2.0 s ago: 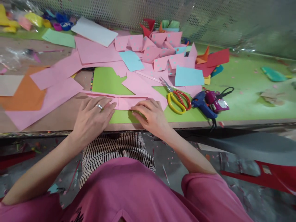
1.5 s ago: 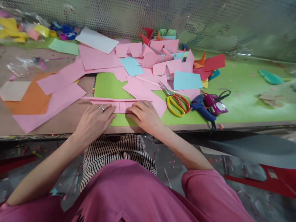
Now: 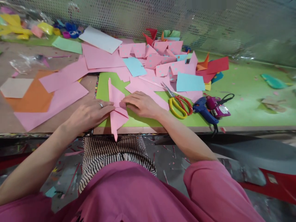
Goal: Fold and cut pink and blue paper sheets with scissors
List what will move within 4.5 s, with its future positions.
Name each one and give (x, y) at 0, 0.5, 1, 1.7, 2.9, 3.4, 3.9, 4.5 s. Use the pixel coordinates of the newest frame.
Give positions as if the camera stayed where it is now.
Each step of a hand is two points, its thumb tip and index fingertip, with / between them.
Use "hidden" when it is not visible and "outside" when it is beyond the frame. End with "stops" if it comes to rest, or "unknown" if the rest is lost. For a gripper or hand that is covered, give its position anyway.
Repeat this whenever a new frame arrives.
right hand: (128, 105)/(121, 103) (125, 106)/(123, 105) (124, 104)/(124, 106) (124, 103)/(125, 105) (124, 103)/(125, 103) (123, 106)/(125, 105) (123, 105)/(128, 106) (127, 103)/(127, 103)

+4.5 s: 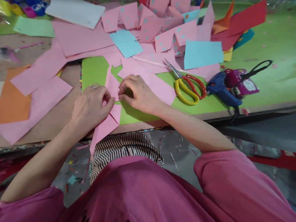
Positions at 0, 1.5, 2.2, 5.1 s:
left hand: (112, 98)/(108, 103) (115, 99)/(110, 103) (107, 94)/(110, 97) unknown
right hand: (121, 95)/(121, 95) (120, 97)/(121, 99) (131, 104)/(119, 103) (99, 105)/(102, 107)

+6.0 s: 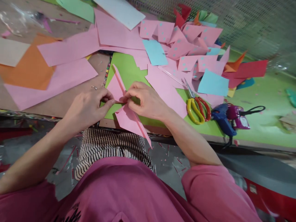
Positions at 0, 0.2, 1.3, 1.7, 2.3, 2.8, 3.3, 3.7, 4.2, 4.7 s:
left hand: (114, 100)/(111, 102) (113, 100)/(110, 102) (117, 99)/(116, 102) (116, 99)/(115, 101) (116, 98)/(115, 99) (113, 96)/(112, 98) (110, 96)/(109, 97) (102, 94)/(110, 89) (112, 108)/(115, 99) (99, 106)/(105, 98)
right hand: (129, 100)/(122, 102) (129, 100)/(123, 102) (134, 101)/(126, 105) (133, 101)/(127, 107) (134, 101)/(128, 105) (133, 102)/(125, 104) stops

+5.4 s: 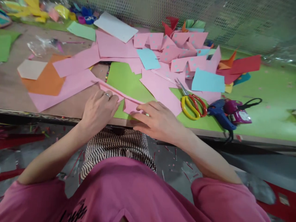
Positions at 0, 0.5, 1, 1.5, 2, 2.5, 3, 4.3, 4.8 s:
folded pink paper: (125, 102) (130, 101) (124, 101) (125, 102) (129, 107) (131, 106) stops
left hand: (118, 102)/(115, 103) (123, 109)/(130, 106) (109, 95)/(112, 91) (106, 99)/(107, 94) (115, 119)/(124, 113) (122, 118)/(131, 111) (121, 111)/(132, 102) (125, 109)/(136, 102) (124, 108)/(132, 101)
right hand: (135, 123)/(135, 115) (137, 113)/(134, 110) (135, 111)/(135, 106) (137, 110)/(135, 107) (131, 132)/(129, 114) (132, 133)/(136, 104) (130, 134)/(135, 108) (138, 107)/(137, 97) (143, 115)/(138, 103)

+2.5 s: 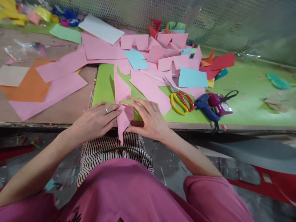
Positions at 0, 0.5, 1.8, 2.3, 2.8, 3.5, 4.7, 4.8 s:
left hand: (114, 119)/(122, 111) (112, 112)/(123, 102) (117, 109)/(127, 102) (115, 109)/(123, 101) (113, 110)/(122, 101) (112, 125)/(117, 123) (115, 117)/(121, 109) (114, 118)/(120, 111)
right hand: (125, 133)/(127, 104) (124, 134)/(126, 108) (129, 107)/(128, 97) (134, 114)/(130, 103) (131, 122)/(129, 106) (128, 128)/(128, 121) (130, 120)/(126, 117) (130, 120)/(126, 117)

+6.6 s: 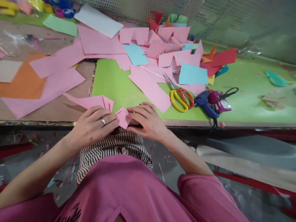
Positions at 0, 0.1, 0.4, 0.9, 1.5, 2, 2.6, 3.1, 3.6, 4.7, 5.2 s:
folded pink paper: (109, 109) (108, 108) (121, 111) (116, 87) (117, 89) (117, 91) (117, 91) (117, 91) (119, 92) (120, 92) (122, 88)
left hand: (114, 123)/(119, 121) (116, 124)/(119, 121) (123, 109)/(122, 106) (130, 77)/(121, 82) (131, 82)/(124, 87) (131, 80)/(125, 86) (133, 78)/(123, 85) (128, 84)/(121, 89) (131, 87)/(125, 89) (130, 87)/(127, 87) (128, 84)/(124, 83)
right hand: (125, 129)/(126, 118) (125, 129)/(127, 118) (129, 113)/(127, 110) (130, 83)/(134, 88) (130, 85)/(134, 89) (130, 86)/(133, 91) (132, 81)/(135, 92) (135, 81)/(135, 86) (131, 85)/(134, 89) (134, 82)/(131, 85) (137, 80)/(134, 80)

